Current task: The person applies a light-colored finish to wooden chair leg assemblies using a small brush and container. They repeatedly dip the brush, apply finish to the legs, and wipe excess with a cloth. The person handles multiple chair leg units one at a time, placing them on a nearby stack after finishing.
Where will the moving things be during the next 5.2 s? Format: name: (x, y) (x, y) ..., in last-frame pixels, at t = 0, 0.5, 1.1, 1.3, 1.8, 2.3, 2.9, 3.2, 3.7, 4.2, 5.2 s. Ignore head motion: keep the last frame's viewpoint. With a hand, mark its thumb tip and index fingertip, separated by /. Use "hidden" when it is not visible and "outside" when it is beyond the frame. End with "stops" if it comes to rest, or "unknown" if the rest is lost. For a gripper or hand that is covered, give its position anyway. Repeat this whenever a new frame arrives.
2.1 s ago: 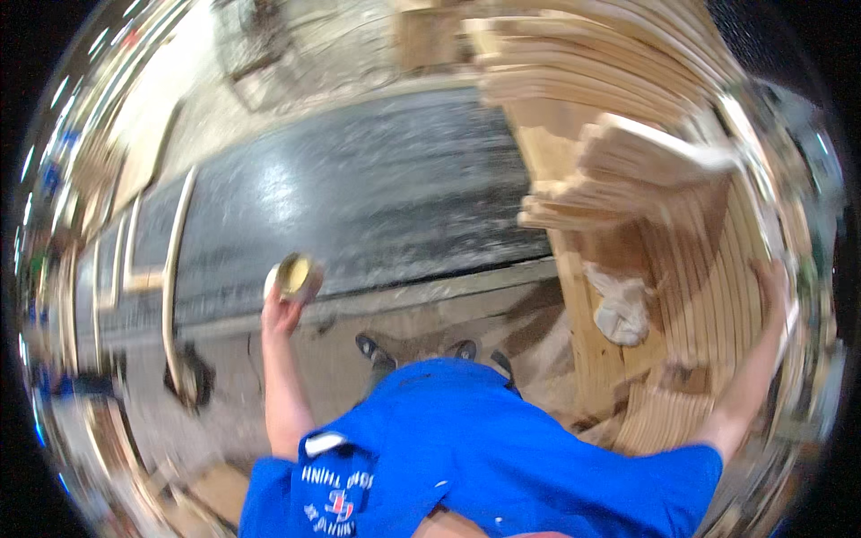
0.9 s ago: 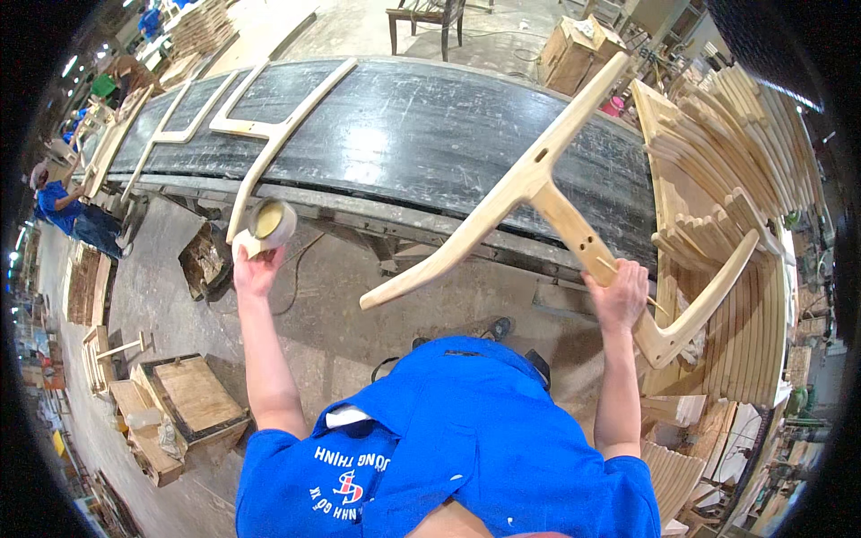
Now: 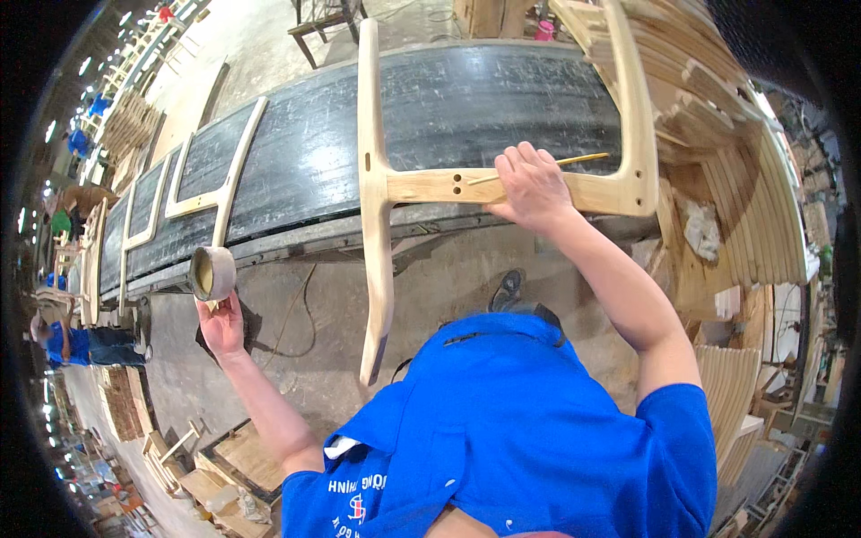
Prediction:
glue cup with flat wooden paddle: (211, 273) (273, 263) (442, 138) (446, 134) (409, 134) (410, 132) (389, 190) (392, 204) (390, 203) (389, 188) (451, 132)
thin wooden brush stick: (545, 165) (515, 119) (485, 74) (475, 87) (458, 98) (448, 109) (417, 95) (406, 101) (395, 112) (396, 116) (490, 89)
wooden chair side frame: (498, 187) (479, 143) stops
left hand: (199, 299)/(205, 280) (250, 281)/(263, 260) (416, 141)/(428, 140) (419, 137)/(428, 138) (382, 141)/(395, 140) (385, 139)/(397, 139) (369, 194)/(384, 182) (374, 209)/(385, 197) (371, 207)/(383, 195) (367, 194)/(383, 182) (426, 130)/(441, 126)
right hand: (496, 203)/(508, 172) (501, 85)/(506, 87) (478, 73)/(480, 78) (469, 83)/(472, 91) (463, 93)/(460, 92) (457, 99)/(458, 106) (410, 95)/(420, 97) (399, 105)/(409, 104) (389, 113)/(398, 111) (399, 113)/(398, 109) (479, 95)/(484, 95)

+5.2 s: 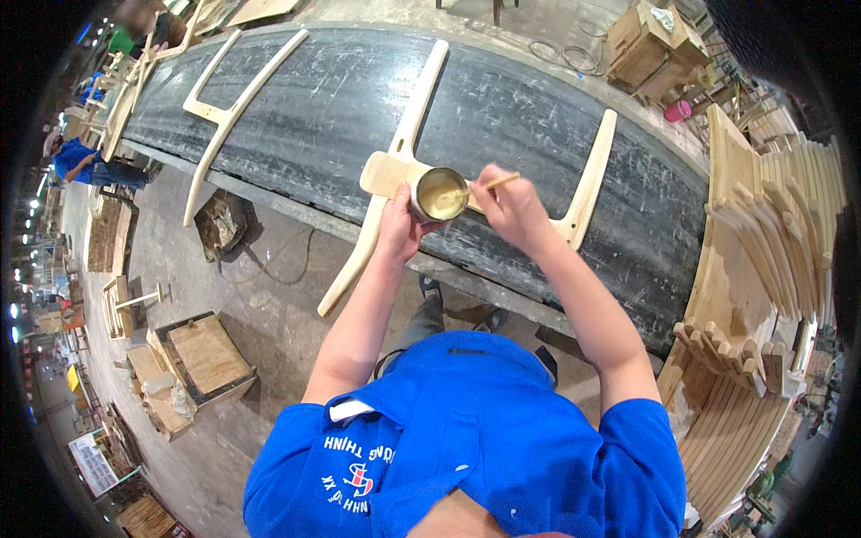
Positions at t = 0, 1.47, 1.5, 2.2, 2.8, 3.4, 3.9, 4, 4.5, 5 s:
glue cup with flat wooden paddle: (439, 194) (451, 215) (450, 215) (448, 242) (449, 195) (412, 210) (402, 224) (400, 227) (402, 232) (405, 225)
thin wooden brush stick: (490, 184) (517, 185) (515, 186) (530, 212) (510, 195) (485, 166) (466, 169) (467, 166) (467, 163) (476, 167)
left hand: (408, 182)/(434, 179) (414, 204)/(440, 202) (414, 205)/(439, 202) (411, 240)/(434, 231) (414, 189)/(437, 186) (380, 205)/(399, 202) (371, 220)/(391, 214) stops
right hand: (469, 187)/(478, 189) (510, 178)/(513, 189) (505, 181)/(510, 191) (535, 200)/(534, 208) (521, 184)/(520, 197) (478, 161)/(490, 169) (457, 169)/(470, 171) (458, 166)/(471, 168) (459, 162)/(472, 164) (481, 169)/(476, 171)

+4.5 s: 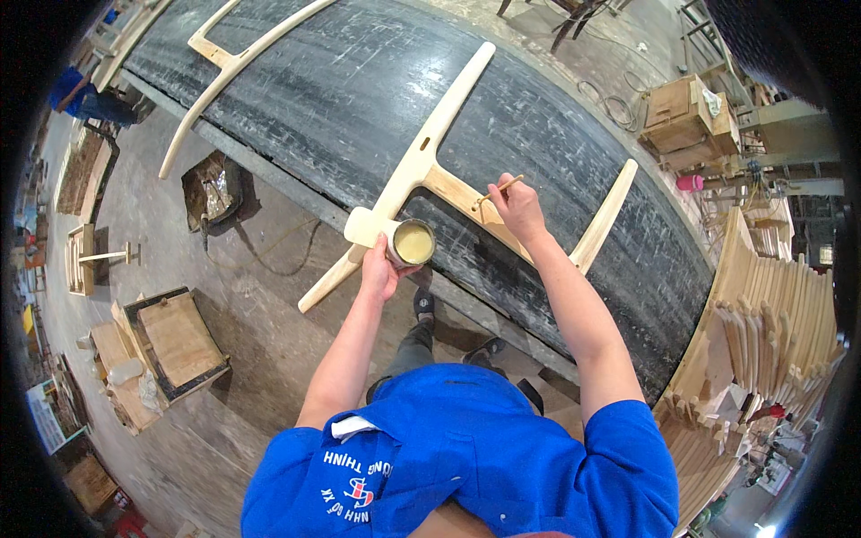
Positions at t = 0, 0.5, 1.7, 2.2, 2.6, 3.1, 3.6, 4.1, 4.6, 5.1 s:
glue cup with flat wooden paddle: (410, 243) (415, 238) (565, 255) (515, 256) (491, 267) (492, 266) (496, 269) (525, 273) (603, 330) (630, 393)
thin wooden brush stick: (499, 190) (510, 197) (613, 286) (615, 287) (595, 279) (608, 266) (595, 266) (632, 282) (662, 350) (671, 431)
left hand: (380, 233)/(401, 230) (383, 228)/(401, 225) (546, 236)/(558, 240) (494, 245)/(508, 243) (470, 257)/(484, 254) (469, 255)/(485, 253) (475, 259)/(489, 256) (509, 260)/(519, 259) (607, 309)/(604, 311) (644, 381)/(636, 376)
right hand: (491, 187)/(503, 192) (514, 201)/(508, 201) (622, 283)/(618, 286) (613, 282)/(613, 286) (593, 276)/(597, 279) (601, 264)/(606, 267) (590, 269)/(595, 267) (628, 284)/(626, 284) (655, 355)/(657, 351) (667, 433)/(670, 433)

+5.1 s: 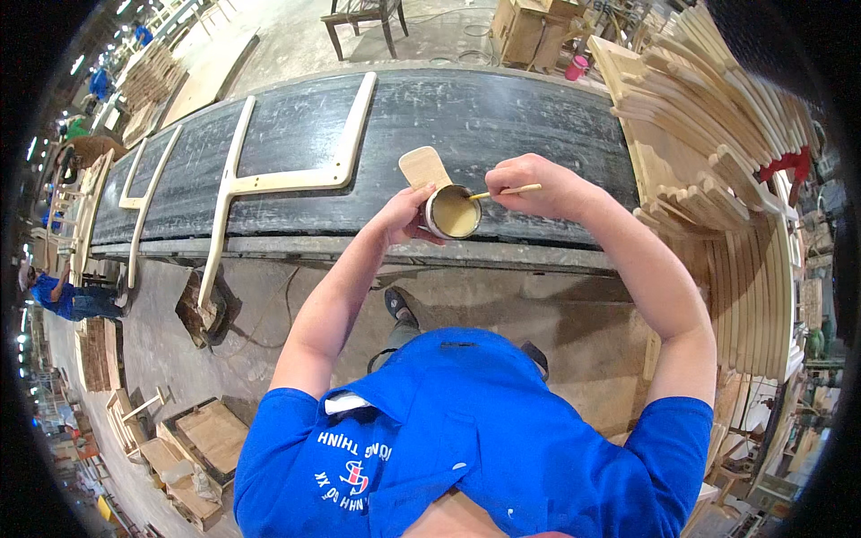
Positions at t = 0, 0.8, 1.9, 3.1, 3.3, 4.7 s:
glue cup with flat wooden paddle: (452, 213) (491, 240) (497, 189) (464, 211) (474, 205) (478, 273)
thin wooden brush stick: (504, 191) (582, 211) (643, 105) outside outside hidden
left hand: (433, 183)/(445, 193) (474, 212)/(489, 219) (490, 173)/(494, 186) (453, 203)/(471, 201) (459, 196)/(479, 197) (461, 267)/(480, 264)
right hand: (503, 200)/(506, 196) (575, 220)/(578, 218) (635, 124)/(634, 124) unknown

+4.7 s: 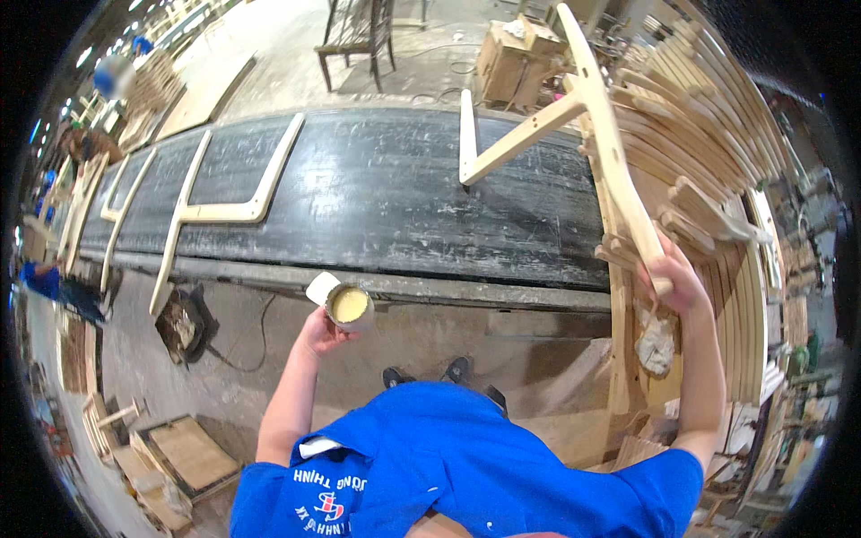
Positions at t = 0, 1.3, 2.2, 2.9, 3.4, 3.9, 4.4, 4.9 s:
glue cup with flat wooden paddle: (348, 305) (359, 235) (366, 208) (324, 274) (329, 279) (335, 281) (367, 225) (420, 196)
thin wooden brush stick: hidden (379, 196) (402, 190) (372, 186) (369, 179) (364, 184) (399, 170) (479, 166)
wooden chair side frame: (527, 134) (436, 204) stops
left hand: (331, 298)/(352, 297) (333, 224)/(350, 227) (337, 209)/(353, 205) (304, 281)/(318, 270) (308, 286)/(323, 274) (315, 287)/(329, 276) (341, 228)/(355, 223) (395, 192)/(409, 190)
right hand: (649, 262)/(632, 229) (375, 195)/(380, 195) (416, 176)/(416, 182) (366, 188)/(374, 186) (362, 183)/(371, 181) (361, 187)/(364, 184) (393, 172)/(396, 172) (484, 160)/(482, 162)

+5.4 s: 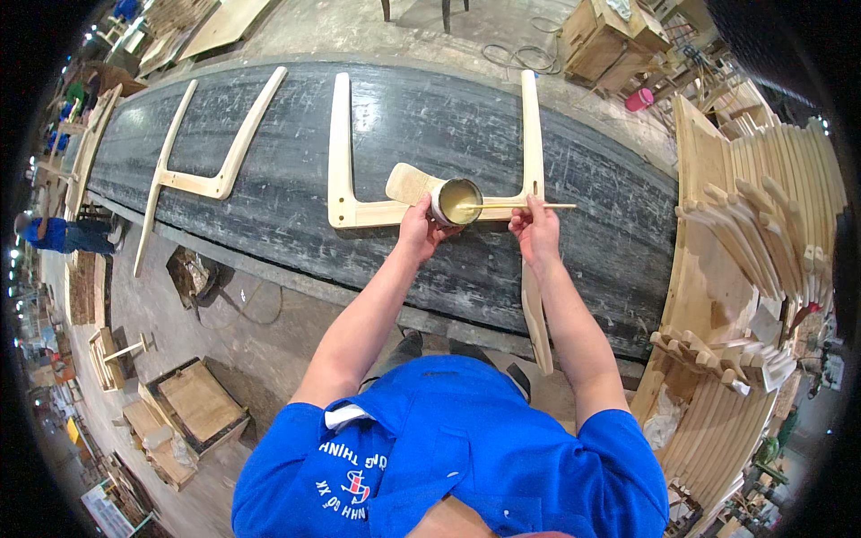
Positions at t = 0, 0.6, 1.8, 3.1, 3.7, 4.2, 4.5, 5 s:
glue cup with flat wooden paddle: (456, 202) (380, 245) (422, 233) (493, 207) (449, 248) (444, 262) (522, 303) (548, 304)
thin wooden brush stick: (518, 206) (489, 196) (513, 194) (579, 176) (544, 177) (556, 188) (614, 219) hidden
left hand: (425, 193)/(445, 194) (355, 247)/(374, 237) (393, 231)/(409, 226) (467, 205)/(485, 200) (426, 251)/(444, 241) (421, 260)/(441, 251) (509, 283)/(524, 287) (540, 292)/(552, 294)
right hand: (532, 194)/(528, 203) (482, 196)/(491, 197) (506, 195)/(505, 198) (576, 173)/(580, 178) (538, 179)/(544, 181) (554, 190)/(552, 188) (612, 213)/(616, 210) (797, 377)/(803, 378)

